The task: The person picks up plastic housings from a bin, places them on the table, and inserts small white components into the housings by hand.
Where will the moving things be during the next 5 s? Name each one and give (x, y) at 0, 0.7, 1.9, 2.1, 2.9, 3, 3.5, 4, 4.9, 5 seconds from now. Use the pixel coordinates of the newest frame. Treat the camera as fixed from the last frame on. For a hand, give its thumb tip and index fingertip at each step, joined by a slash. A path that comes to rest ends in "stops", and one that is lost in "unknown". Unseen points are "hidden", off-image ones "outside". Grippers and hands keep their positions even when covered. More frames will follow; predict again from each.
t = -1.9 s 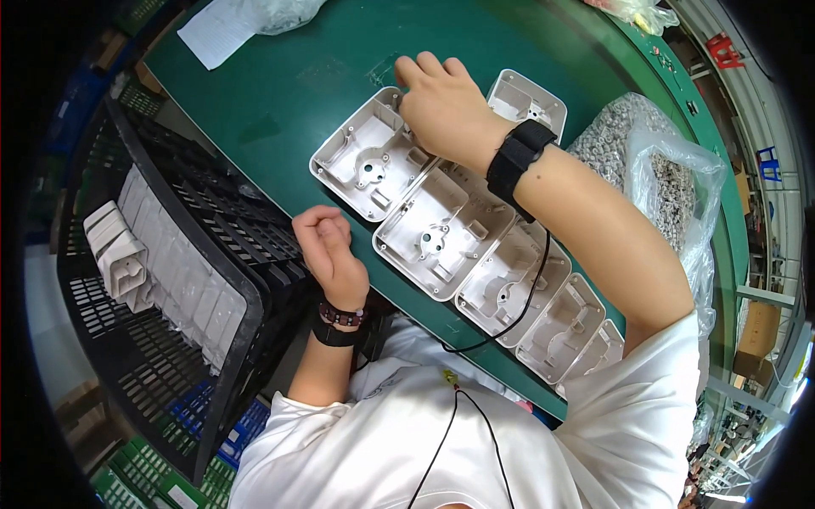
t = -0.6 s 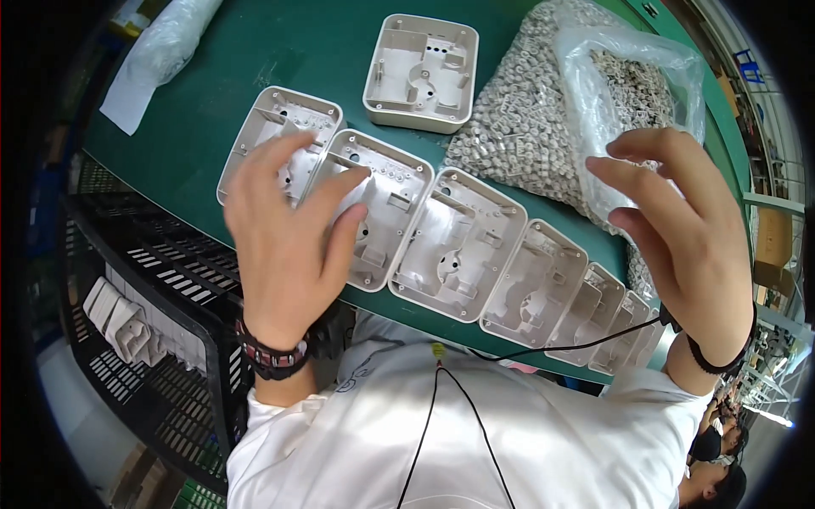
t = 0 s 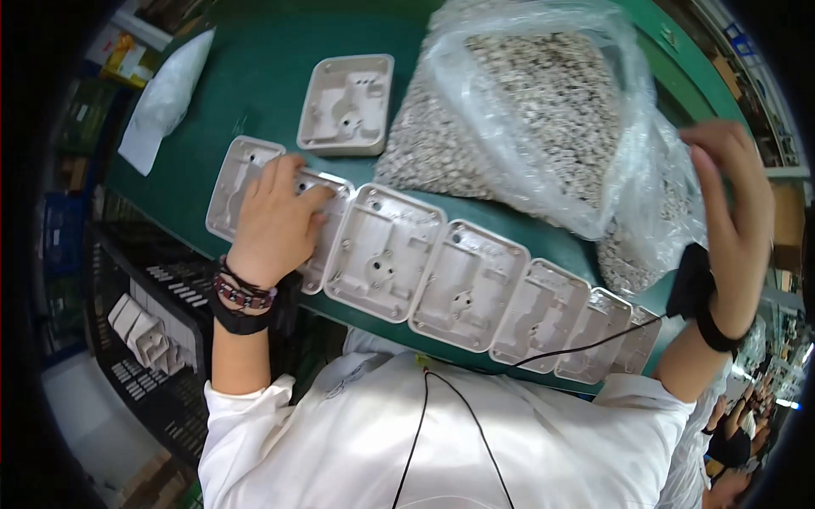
white plastic housing: (346, 104) (346, 104) (346, 104) (346, 104) (346, 104) (346, 104) (346, 104) (336, 111) (339, 105) (350, 121)
left hand: (313, 216)/(324, 193) (324, 216)/(327, 207) (279, 210)/(286, 205) (218, 243)/(227, 237) (221, 249)/(233, 245) (223, 244)/(234, 240) (210, 239)/(220, 237) (335, 84)/(339, 68) (331, 69)/(341, 53) (340, 54)/(350, 38)
right hand: (692, 150)/(689, 140) (550, 113)/(541, 99) (334, 137)/(328, 126) (356, 57)/(353, 49) (372, 76)/(362, 72) (374, 75)/(363, 68) (732, 160)/(727, 147) (648, 189)/(643, 167) (632, 152)/(633, 147) (632, 153)/(636, 150)

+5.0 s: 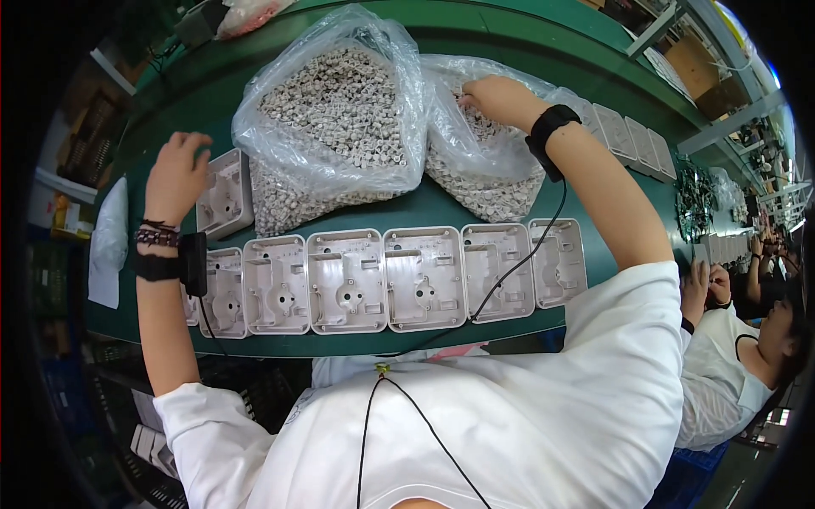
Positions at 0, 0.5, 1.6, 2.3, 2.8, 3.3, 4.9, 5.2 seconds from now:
handful of small white components: (469, 104) hidden (485, 300) hidden hidden hidden (450, 276) hidden
small white plastic button: hidden hidden (495, 311) (591, 233) (563, 221) (538, 230) hidden hidden
left hand: (203, 158)/(206, 144) (375, 226)/(395, 220) (482, 263)/(495, 277) (511, 291)/(523, 267) (499, 292)/(522, 268) (506, 291)/(523, 270) (492, 304)/(474, 272) (473, 286)/(463, 284)
right hand: (465, 101)/(470, 97) (466, 58)/(468, 57) (460, 336)/(456, 339) (593, 232)/(598, 227) (568, 226)/(571, 216) (550, 234)/(553, 228) (486, 272)/(478, 259) (477, 297)/(472, 275)

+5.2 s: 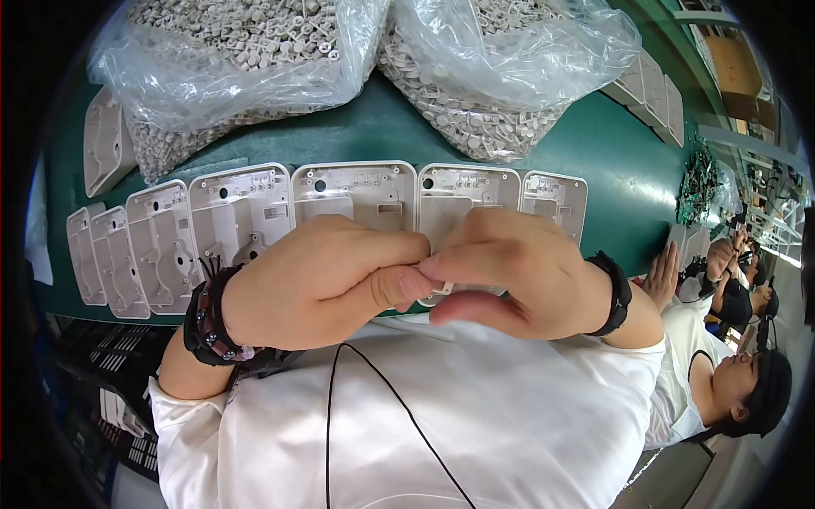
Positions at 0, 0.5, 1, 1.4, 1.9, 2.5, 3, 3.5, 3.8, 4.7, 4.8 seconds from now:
handful of small white components: hidden hidden hidden (314, 295) hidden hidden hidden hidden (208, 268) hidden hidden
small white plastic button: (433, 285) (445, 180) hidden hidden hidden hidden hidden hidden hidden hidden hidden
small white plastic button: hidden hidden hidden hidden (303, 309) (306, 343) (339, 177) (329, 187) hidden hidden hidden
left hand: (432, 303)/(417, 279) (396, 285)/(425, 241) (389, 286)/(419, 221) (378, 365)/(358, 208) (275, 338)/(292, 267) (288, 355)/(297, 346) (300, 284)/(298, 245) (302, 285)/(314, 231) (268, 304)/(242, 187) (204, 321)/(212, 309) (205, 323)/(212, 311)
right hand: (437, 304)/(433, 280) (478, 194)/(461, 178) (473, 199)/(457, 186) (367, 281)/(332, 269) (312, 320)/(290, 310) (332, 352)/(324, 345) (373, 201)/(358, 185) (363, 185)/(344, 180) (323, 236)/(279, 219) (210, 317)/(189, 298) (219, 320)/(198, 306)

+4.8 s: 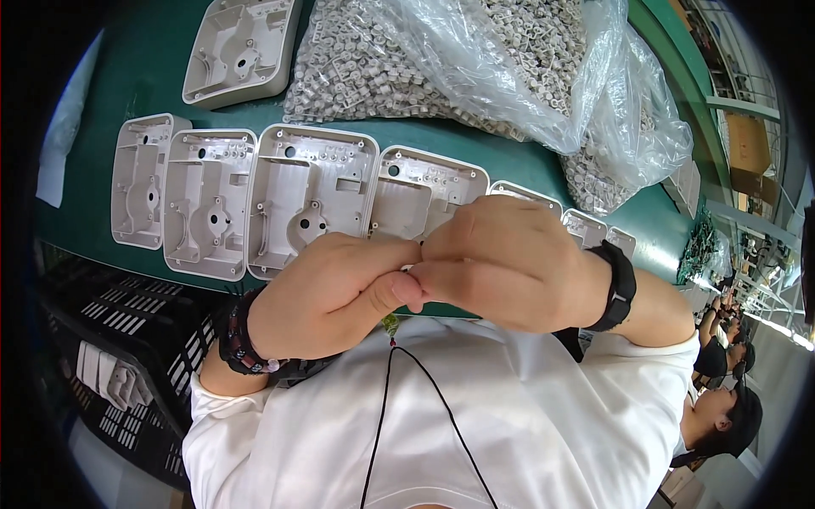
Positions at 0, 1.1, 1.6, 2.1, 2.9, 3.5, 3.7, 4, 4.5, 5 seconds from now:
white plastic housing: (313, 195) (313, 195) (313, 195) (313, 195) (313, 195) (313, 195) (313, 195) (313, 195) (302, 194) (391, 235)
white plastic housing: (423, 197) (423, 197) (423, 197) (423, 197) (423, 197) (423, 197) (423, 197) (423, 197) (404, 217) (479, 245)
white plastic housing: (527, 199) (527, 199) (527, 199) (527, 199) (527, 199) (527, 199) (527, 199) (527, 199) (528, 252) (566, 267)
white plastic housing: (583, 229) (583, 229) (583, 229) (583, 229) (583, 229) (583, 229) (583, 229) (583, 229) (571, 262) (612, 275)
white plastic housing: (620, 243) (620, 243) (620, 243) (620, 243) (620, 243) (620, 243) (620, 243) (620, 243) (632, 270) (658, 291)
small white plastic button: hidden hidden hidden hidden (286, 161) (292, 144) (292, 150) (292, 150) hidden hidden
left hand: (428, 293)/(401, 284) (328, 253)/(334, 179) (218, 222)/(324, 170) (313, 260)/(317, 223) (286, 211)/(269, 186) (269, 196)/(248, 197) (270, 201)/(252, 198) (286, 229)/(271, 208) (279, 217)/(262, 204) (377, 270)/(360, 243)
right hand: (431, 293)/(427, 274) (393, 213)/(382, 194) (325, 253)/(315, 227) (328, 259)/(286, 228) (314, 180)/(301, 170) (324, 152)/(313, 147) (349, 187)/(322, 178) (605, 265)/(594, 237) (575, 271)/(600, 253) (583, 278)/(619, 261)

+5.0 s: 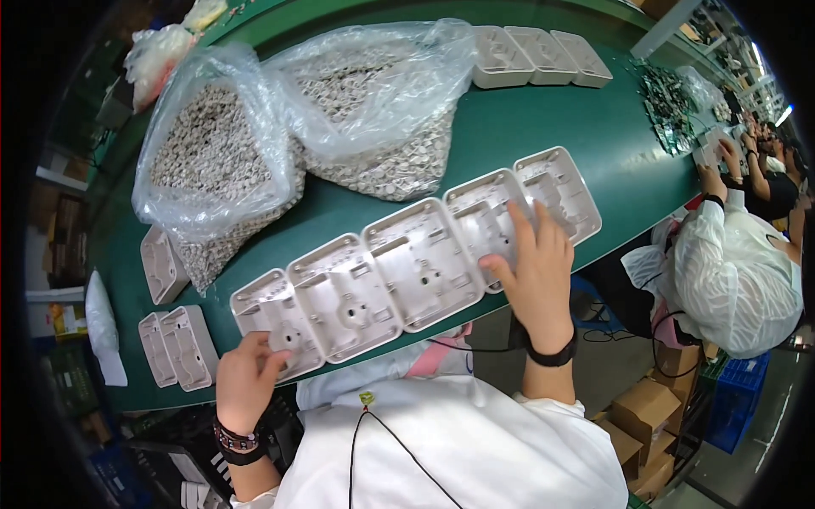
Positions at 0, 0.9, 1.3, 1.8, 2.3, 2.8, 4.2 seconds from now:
white plastic housing: (157, 349) (157, 349) (157, 349) (157, 349) (157, 349) (157, 349) (368, 288)
white plastic housing: (189, 347) (189, 347) (189, 347) (189, 347) (189, 347) (189, 347) (440, 255)
white plastic housing: (276, 326) (393, 297) (398, 298) (407, 295) (513, 213) (540, 129) (490, 128)
white plastic housing: (344, 298) (466, 253) (471, 254) (482, 243) (575, 193) (575, 107) (545, 112)
white plastic housing: (423, 263) (574, 134) (591, 117) (583, 112) (583, 112) hidden hidden
white plastic housing: (493, 228) (610, 120) (619, 107) (614, 108) (614, 108) hidden hidden
white plastic housing: (560, 195) (639, 113) (642, 99) (634, 106) hidden hidden hidden
left hand: (279, 353)/(265, 340) (351, 309)/(342, 303) (318, 330)/(313, 335) (377, 337)/(379, 334) (352, 340)/(360, 321) (178, 329)/(177, 314) (214, 273)/(215, 273)
right hand: (484, 254)/(513, 203) (595, 136)/(609, 106) (606, 114)/(618, 91) (456, 291)/(455, 264) (552, 215)/(555, 199) (566, 124)/(567, 114) (482, 278)/(483, 253)

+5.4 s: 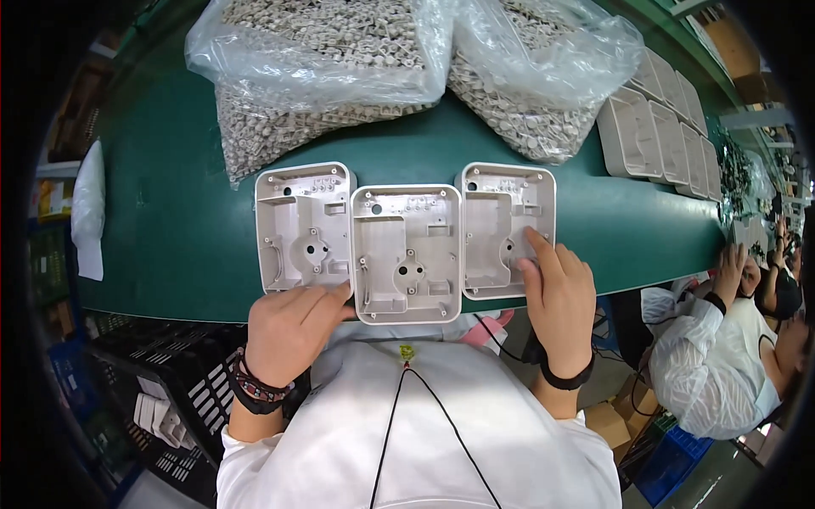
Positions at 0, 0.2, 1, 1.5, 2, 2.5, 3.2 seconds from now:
white plastic housing: (406, 253) (407, 255) (408, 214) stops
handful of small white components: hidden hidden (384, 306) hidden hidden hidden (302, 245)
small white plastic button: hidden hidden hidden (449, 281) (524, 182) (480, 190) hidden
left hand: (349, 315)/(339, 295) (354, 323)/(342, 297) (315, 237)/(445, 208) (444, 290)/(445, 283) (471, 302)/(459, 275) (434, 292)/(456, 257) (215, 154)/(362, 138)
right hand: (527, 264)/(530, 236) (529, 270)/(531, 241) (407, 310)/(409, 279) (453, 304)/(469, 283) (538, 214)/(550, 202) (505, 201)/(495, 192) (350, 271)/(324, 240)

